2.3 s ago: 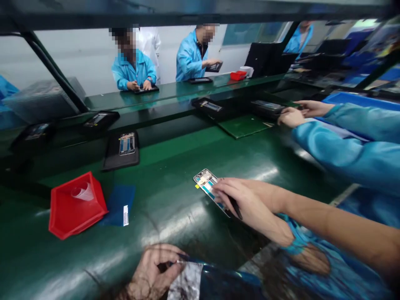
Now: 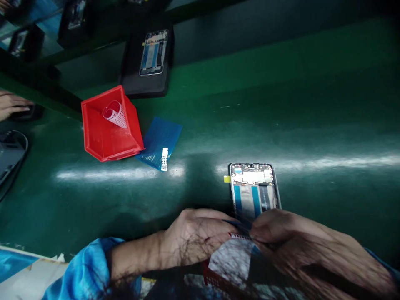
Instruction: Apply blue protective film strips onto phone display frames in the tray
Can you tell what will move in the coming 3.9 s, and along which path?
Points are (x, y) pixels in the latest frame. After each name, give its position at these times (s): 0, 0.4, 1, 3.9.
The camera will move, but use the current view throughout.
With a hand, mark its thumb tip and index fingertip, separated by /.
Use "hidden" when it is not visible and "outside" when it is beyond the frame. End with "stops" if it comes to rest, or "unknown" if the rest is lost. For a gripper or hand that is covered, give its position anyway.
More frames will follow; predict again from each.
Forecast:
black tweezers: (312, 271) (349, 235) (366, 184) (370, 212)
blue film with white sticker sheet: (241, 258) (247, 257) (253, 245) (250, 253)
left hand: (229, 238)/(242, 237) (227, 236)/(240, 236) (231, 228)/(237, 229) (230, 226)/(233, 228)
right hand: (265, 244)/(264, 264) (276, 216)/(306, 238) (292, 176)/(323, 189) (286, 200)/(320, 214)

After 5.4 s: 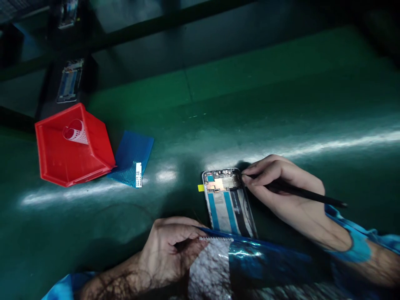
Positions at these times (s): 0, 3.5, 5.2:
black tweezers: (294, 191) (243, 219) (243, 229)
blue film with white sticker sheet: (226, 262) (203, 256) (206, 262)
left hand: (206, 242)/(214, 240) (198, 235)/(205, 232) (204, 240)/(211, 237)
right hand: (244, 177)/(256, 191) (220, 225)/(214, 227) (217, 223)/(212, 229)

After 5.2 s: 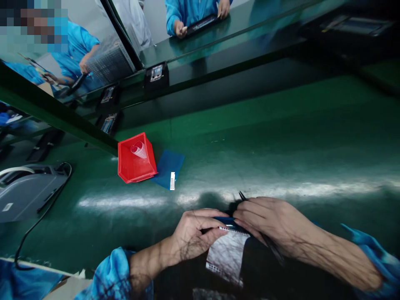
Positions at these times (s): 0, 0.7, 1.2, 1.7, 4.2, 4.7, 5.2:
black tweezers: (261, 228) (261, 228) (317, 214) (315, 218) (276, 259) hidden hidden
blue film with white sticker sheet: (228, 250) (228, 251) (230, 236) (230, 232) (229, 262) (229, 262) (231, 264)
left hand: (226, 231)/(232, 231) (227, 232)/(231, 230) (215, 217)/(214, 220) (214, 216)/(213, 217) (225, 243)/(230, 246) stops
right hand: (238, 221)/(234, 226) (237, 219)/(233, 224) (273, 210)/(264, 210) (270, 208)/(265, 215) (257, 257)/(253, 263) (247, 249)/(248, 264) (252, 262)/(245, 267)

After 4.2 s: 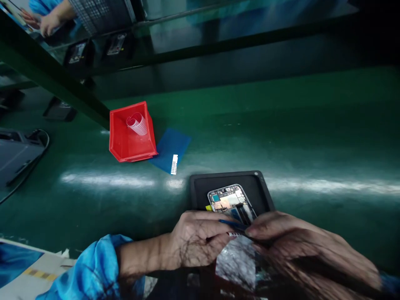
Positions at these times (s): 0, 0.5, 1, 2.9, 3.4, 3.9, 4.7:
black tweezers: (306, 265) hidden hidden hidden hidden (336, 204) (316, 203)
blue film with white sticker sheet: (239, 258) (237, 257) (237, 258) (237, 256) (238, 257) (250, 260) (253, 257)
right hand: (283, 261)/(271, 264) (266, 249)/(261, 263) (263, 258)/(254, 263) (268, 248)/(266, 268) (265, 245)/(250, 250) (277, 203)/(311, 219) (257, 195)/(276, 209)

